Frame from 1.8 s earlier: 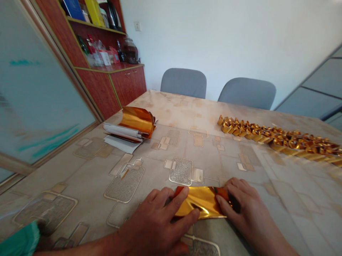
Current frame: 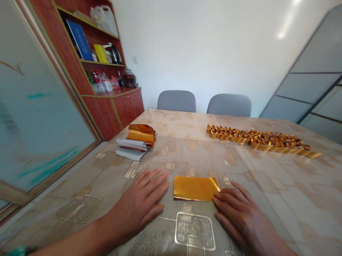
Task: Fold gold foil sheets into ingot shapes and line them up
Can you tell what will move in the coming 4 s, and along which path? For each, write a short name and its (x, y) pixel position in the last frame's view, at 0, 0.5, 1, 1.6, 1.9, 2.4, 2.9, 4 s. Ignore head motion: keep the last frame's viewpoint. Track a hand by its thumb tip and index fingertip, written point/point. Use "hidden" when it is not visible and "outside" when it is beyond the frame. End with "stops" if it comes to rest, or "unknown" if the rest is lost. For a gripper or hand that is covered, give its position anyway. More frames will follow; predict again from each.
gold foil sheet: (196, 188) (197, 188) (196, 189) (198, 187) (197, 186) (196, 184) (198, 181) (195, 181)
left hand: (166, 209)/(175, 189) (200, 247)/(199, 211) (175, 226)/(183, 213) (183, 202)/(183, 206) (184, 208)/(187, 204) (186, 201)/(186, 201) (177, 199)/(182, 196) (179, 183)/(175, 184)
right hand: (218, 212)/(211, 206) (219, 210)/(210, 205) (225, 215)/(213, 202) (224, 206)/(216, 204) (199, 210)/(195, 203) (200, 202)/(198, 202) (191, 193)/(192, 201) (196, 189)/(195, 195)

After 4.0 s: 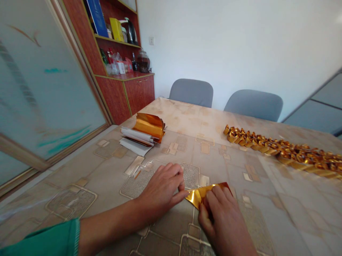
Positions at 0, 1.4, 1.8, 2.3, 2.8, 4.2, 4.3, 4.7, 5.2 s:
gold foil sheet: (206, 194) (205, 197) (206, 196) (205, 195) (222, 245) (195, 235) (195, 236) (194, 220) (199, 213)
left hand: (187, 193)/(181, 192) (194, 225)/(201, 214) (194, 239)/(203, 216) (192, 234)/(200, 206) outside/(205, 232) (197, 208)/(194, 205) (198, 210)/(195, 210) (195, 200)/(190, 200) (193, 204)/(198, 206)
right hand: (207, 204)/(204, 211) (206, 207)/(201, 196) (206, 209)/(199, 193) (211, 204)/(204, 191) (210, 209)/(201, 210) (202, 205)/(200, 201) (202, 202)/(201, 203) outside/(195, 251) (198, 223)/(198, 233)

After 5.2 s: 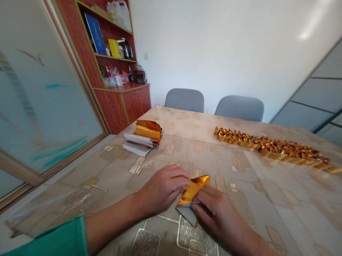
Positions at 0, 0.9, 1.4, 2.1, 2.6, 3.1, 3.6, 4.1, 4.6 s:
left hand: (187, 188)/(192, 190) (188, 203)/(187, 202) (182, 195)/(181, 199) (184, 229)/(190, 207) (182, 242)/(190, 207) (178, 240)/(187, 206) (182, 240)/(191, 207) (186, 221)/(193, 207) (188, 214)/(189, 207)
right hand: (192, 203)/(192, 211) (191, 215)/(197, 209) (194, 196)/(198, 204) (194, 194)/(198, 203) (194, 196)/(198, 202) (196, 196)/(197, 201) (195, 197)/(197, 198) (198, 203)/(193, 193) (200, 204)/(196, 204)

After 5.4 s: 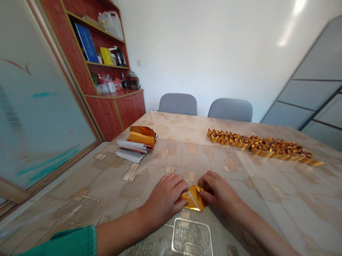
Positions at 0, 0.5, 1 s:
gold foil sheet: (194, 198) (201, 194) (195, 205)
left hand: (186, 199)/(187, 194) (186, 190)/(186, 194) (192, 207)/(185, 210)
right hand: (204, 192)/(200, 191) (200, 193)/(202, 200) (204, 212)/(203, 219)

